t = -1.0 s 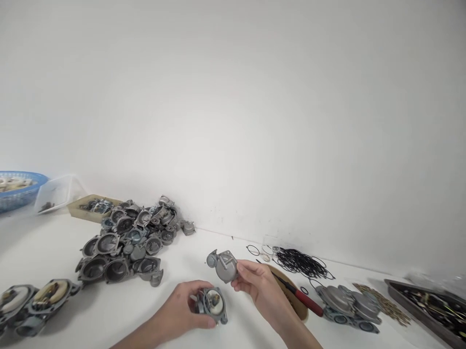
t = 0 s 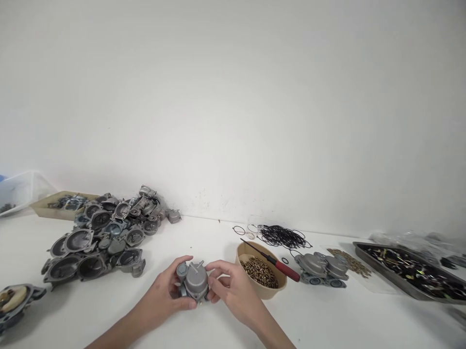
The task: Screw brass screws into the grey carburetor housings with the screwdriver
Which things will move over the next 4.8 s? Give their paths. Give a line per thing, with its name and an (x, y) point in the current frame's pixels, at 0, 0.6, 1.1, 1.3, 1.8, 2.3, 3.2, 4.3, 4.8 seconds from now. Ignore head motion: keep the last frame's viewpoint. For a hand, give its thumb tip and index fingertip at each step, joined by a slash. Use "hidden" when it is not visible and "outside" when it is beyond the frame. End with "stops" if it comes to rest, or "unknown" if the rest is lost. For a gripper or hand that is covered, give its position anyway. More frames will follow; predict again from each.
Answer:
grey carburetor housing: (194, 287) (194, 291) (193, 289) (192, 289) (190, 292) (190, 294) (191, 296) (189, 293) (185, 292)
grey carburetor bowl cover: (195, 277) (195, 280) (196, 278) (195, 277) (191, 282) (191, 284) (192, 284) (190, 283) (188, 284)
red-handled screwdriver: (277, 264) (275, 263) (269, 256) (266, 250) (274, 247) (279, 250) stops
left hand: (196, 304)/(192, 259) (197, 308)/(191, 261) (198, 306)/(193, 265) (198, 301)/(193, 268) (195, 301)/(184, 252) (188, 297)/(180, 251) (188, 291)/(191, 268) (189, 307)/(192, 271) (188, 311)/(187, 265)
right hand: (202, 276)/(202, 270) (272, 252)/(273, 253) (264, 259)/(274, 270) (262, 251)/(268, 252) (271, 243)/(278, 247) (275, 243)/(282, 251) (277, 240)/(284, 248) (280, 238)/(287, 247) (278, 236)/(285, 244)

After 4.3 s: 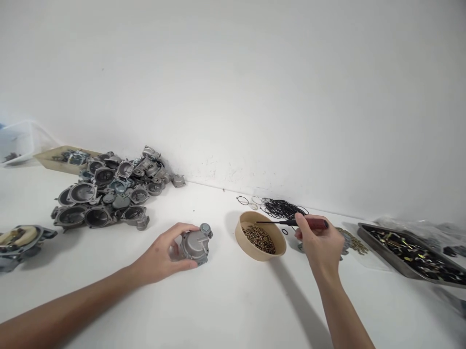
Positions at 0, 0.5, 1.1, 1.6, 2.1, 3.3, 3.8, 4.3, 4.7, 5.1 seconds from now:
red-handled screwdriver: (297, 223) (297, 223) (266, 233) (258, 237) (258, 236) (271, 231) (286, 224) (285, 223) (292, 223) (298, 227)
brass screw: hidden (244, 225) (214, 247) (206, 252) (206, 251) (207, 251) hidden hidden hidden hidden
brass screw: hidden hidden hidden hidden hidden hidden hidden hidden (250, 221) (238, 223)
left hand: (193, 262)/(198, 232) (192, 265)/(193, 226) (195, 265)/(200, 229) (195, 264)/(200, 231) (197, 265)/(201, 231) (196, 260)/(201, 230) (193, 262)/(192, 229) (193, 261)/(192, 228) (194, 261)/(189, 226) (194, 264)/(189, 223)
right hand: (295, 213)/(301, 221) (296, 210)/(301, 219) (268, 220)/(270, 231) (260, 222)/(264, 236) (259, 222)/(264, 235) (274, 219)/(274, 227) (282, 215)/(288, 222) (282, 214)/(287, 221) (289, 212)/(295, 220) (297, 215)/(302, 222)

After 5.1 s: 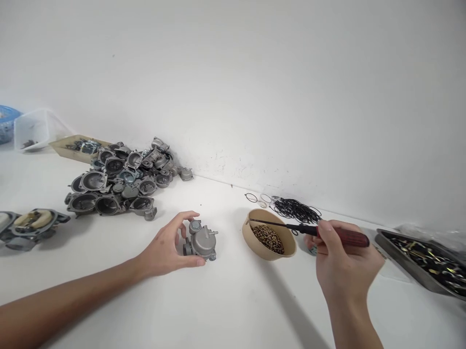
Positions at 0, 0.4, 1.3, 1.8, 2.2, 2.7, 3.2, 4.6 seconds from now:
grey carburetor housing: (200, 245) (201, 248) (198, 252) (201, 252) (201, 252) (202, 252) (201, 251) (194, 255)
grey carburetor bowl cover: (204, 239) (204, 240) (201, 241) (203, 241) (203, 241) (204, 241) (203, 242) (196, 246)
red-handled screwdriver: (317, 231) (295, 238) (279, 242) (279, 244) (279, 244) (280, 243) (271, 245) (237, 224)
brass screw: (248, 221) (225, 241) (216, 251) (218, 252) (218, 252) (218, 251) (216, 256) (212, 258)
left hand: (201, 259)/(196, 217) (200, 264)/(198, 219) (203, 259)/(206, 229) (210, 263)/(213, 233) (210, 262)/(211, 233) (212, 262)/(212, 233) (213, 266)/(212, 233) (193, 275)/(206, 230)
right hand: (317, 218)/(321, 225) (300, 223)/(298, 232) (284, 228)/(283, 238) (283, 229)/(282, 238) (283, 229)/(281, 237) (283, 230)/(282, 237) (274, 231)/(274, 239) (244, 229)/(239, 226)

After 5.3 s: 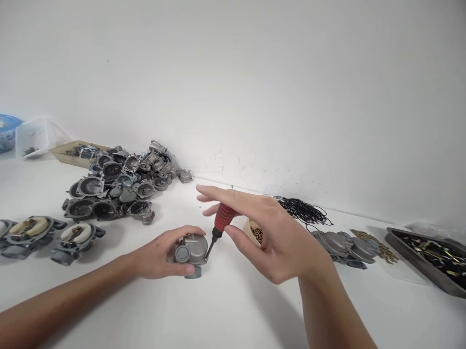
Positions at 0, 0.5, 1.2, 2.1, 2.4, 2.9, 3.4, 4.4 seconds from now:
red-handled screwdriver: (220, 224) (223, 228) (222, 227) (223, 227) (223, 228) (224, 229) (228, 234) (225, 231)
right hand: (227, 225)/(197, 191) (217, 232)/(203, 200) (221, 226)/(205, 194) (227, 221)/(208, 204) (232, 224)/(205, 202) (220, 226)/(204, 207) (225, 231)/(205, 216) (214, 230)/(201, 209)

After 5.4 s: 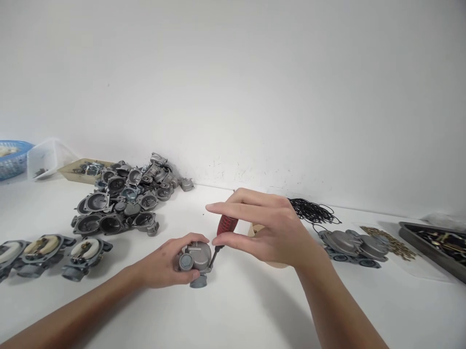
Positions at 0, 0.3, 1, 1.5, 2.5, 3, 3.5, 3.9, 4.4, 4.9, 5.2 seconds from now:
red-handled screwdriver: (223, 236) (221, 235) (218, 228) (238, 213) (218, 232) (214, 239) (212, 240) (212, 239) (215, 240) stops
left hand: (197, 274)/(207, 247) (196, 275)/(207, 247) (195, 271)/(203, 241) (189, 297)/(197, 251) (193, 277)/(198, 254) (197, 278)/(199, 252) stops
right hand: (215, 232)/(205, 213) (216, 230)/(205, 218) (214, 228)/(202, 209) (234, 213)/(231, 187) (211, 233)/(200, 210) (210, 244)/(194, 222) (209, 244)/(189, 225) (207, 242)/(191, 229) (211, 245)/(192, 226) (209, 241)/(192, 224) (214, 239)/(193, 231)

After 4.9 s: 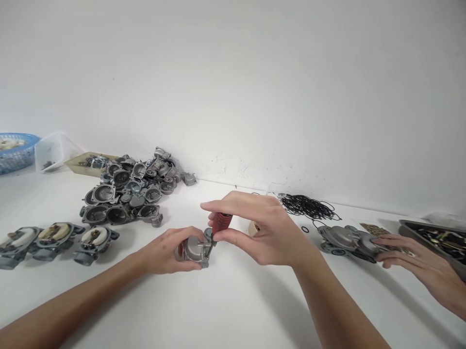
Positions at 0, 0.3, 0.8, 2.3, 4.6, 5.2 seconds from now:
grey carburetor housing: (194, 252) (195, 253) (194, 251) (196, 261) hidden (388, 256)
grey carburetor bowl cover: (196, 246) (196, 247) (195, 245) (198, 252) hidden (392, 246)
red-handled screwdriver: (219, 225) (221, 227) (219, 228) (191, 231) (191, 231) (212, 238)
left hand: (200, 265)/(203, 243) (200, 267)/(203, 243) (201, 265)/(202, 242) (192, 279)/(195, 253) (194, 262)/(202, 260) (180, 236)/(187, 230)
right hand: (214, 230)/(199, 213) (219, 228)/(200, 219) (218, 228)/(205, 218) (213, 273)/(207, 246) unknown

